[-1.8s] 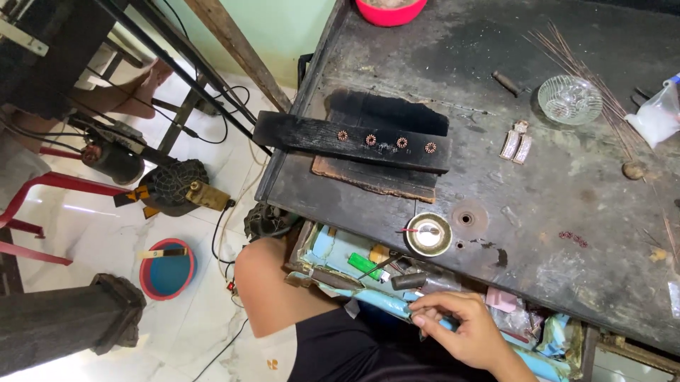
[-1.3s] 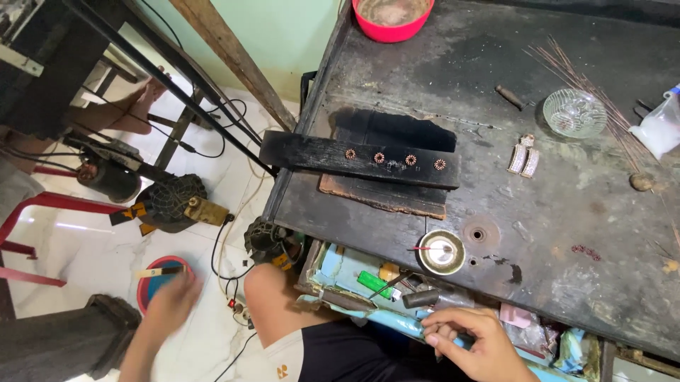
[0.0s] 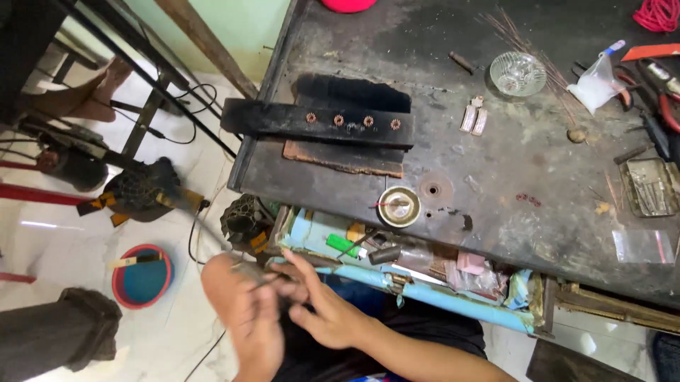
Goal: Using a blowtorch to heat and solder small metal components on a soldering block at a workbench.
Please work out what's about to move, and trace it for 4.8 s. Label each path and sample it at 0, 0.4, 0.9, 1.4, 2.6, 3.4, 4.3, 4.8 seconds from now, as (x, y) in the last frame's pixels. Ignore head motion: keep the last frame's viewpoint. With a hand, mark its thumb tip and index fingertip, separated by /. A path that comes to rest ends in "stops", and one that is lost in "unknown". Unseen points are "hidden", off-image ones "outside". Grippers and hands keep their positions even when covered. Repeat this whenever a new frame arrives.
metal blowtorch: (236, 258) (376, 233) (391, 231) (391, 231) (355, 225) (261, 188) (285, 194) (273, 190)
green lighter: (345, 246) (345, 246) (357, 253) (325, 217) (347, 169) (315, 239) stops
left hand: (262, 283)/(270, 279) (334, 245)/(341, 236) (338, 246)/(342, 246) (312, 225)/(320, 222) (339, 151)/(347, 175) (262, 223)/(256, 194) (274, 229)/(269, 196) (268, 224)/(264, 195)
right hand: (291, 304)/(290, 252) (376, 293)/(361, 279) (381, 292)/(403, 242) (373, 289)/(399, 238) (344, 279)/(366, 225) (295, 298)/(289, 231) (327, 278)/(323, 271) (327, 279)/(323, 271)

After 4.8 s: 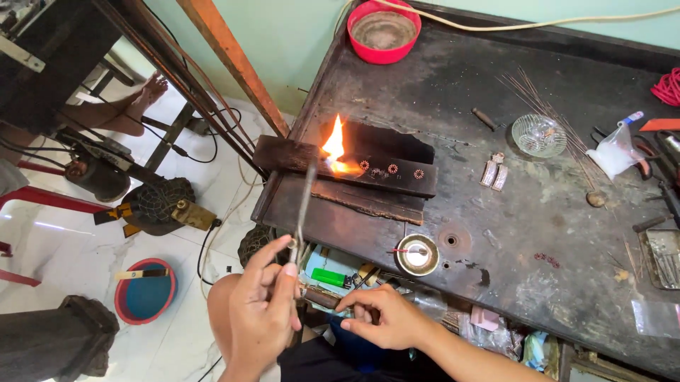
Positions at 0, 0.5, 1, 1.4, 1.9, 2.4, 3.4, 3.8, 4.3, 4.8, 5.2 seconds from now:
metal blowtorch: (300, 231) (296, 222) (307, 222) (310, 226) (305, 228) (294, 225) (301, 228) (311, 223) (299, 225) (316, 227) (299, 216)
left hand: (292, 265)/(290, 235) (288, 259)/(286, 227) (296, 259)/(297, 227) (297, 261)/(300, 229) (293, 262)/(295, 231) (287, 261)/(288, 231) (290, 266)/(292, 235) (300, 259)/(304, 230) (289, 260)/(291, 231) (303, 264)/(310, 234) (287, 253)/(293, 224)

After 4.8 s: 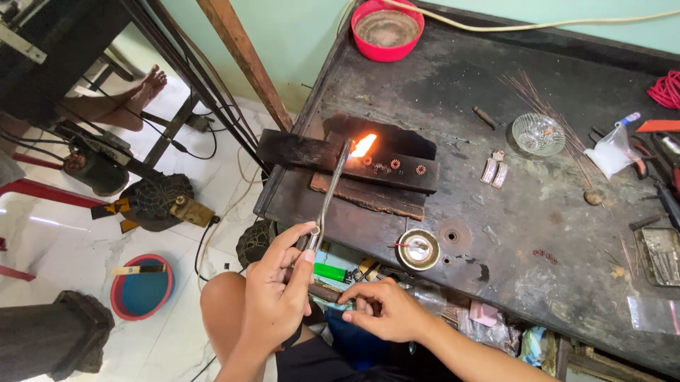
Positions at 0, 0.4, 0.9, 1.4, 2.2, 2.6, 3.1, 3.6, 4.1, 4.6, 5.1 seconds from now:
metal blowtorch: (321, 220) (304, 209) (311, 230) (310, 206) (318, 219) (303, 211) (307, 225) (303, 217) (318, 225) (305, 215) (307, 228)
left hand: (308, 255)/(314, 226) (292, 245)/(298, 216) (297, 264)/(303, 236) (299, 241)/(306, 212) (304, 255)/(311, 226) (292, 244)/(298, 216) (296, 261)/(300, 231) (292, 251)/(298, 222) (307, 260)/(314, 230) (294, 248)/(301, 219) (295, 263)/(299, 234)

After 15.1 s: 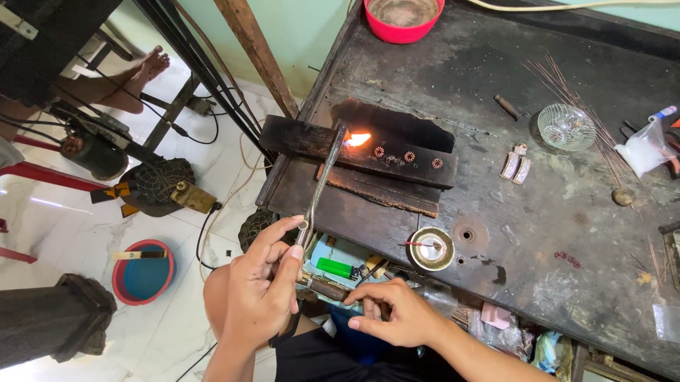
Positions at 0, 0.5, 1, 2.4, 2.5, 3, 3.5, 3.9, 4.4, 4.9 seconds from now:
metal blowtorch: (309, 214) (309, 214) (312, 213) (337, 220) (337, 223) (338, 228) (336, 220) (332, 230) (338, 220) (329, 225)
left hand: (295, 250)/(302, 219) (295, 249)/(301, 219) (299, 248)/(305, 218) (321, 257)/(328, 226) (321, 260)/(329, 229) (321, 264)/(328, 233) (320, 258)/(326, 225) (316, 266)/(323, 236) (322, 256)/(331, 224) (313, 262)/(320, 231)

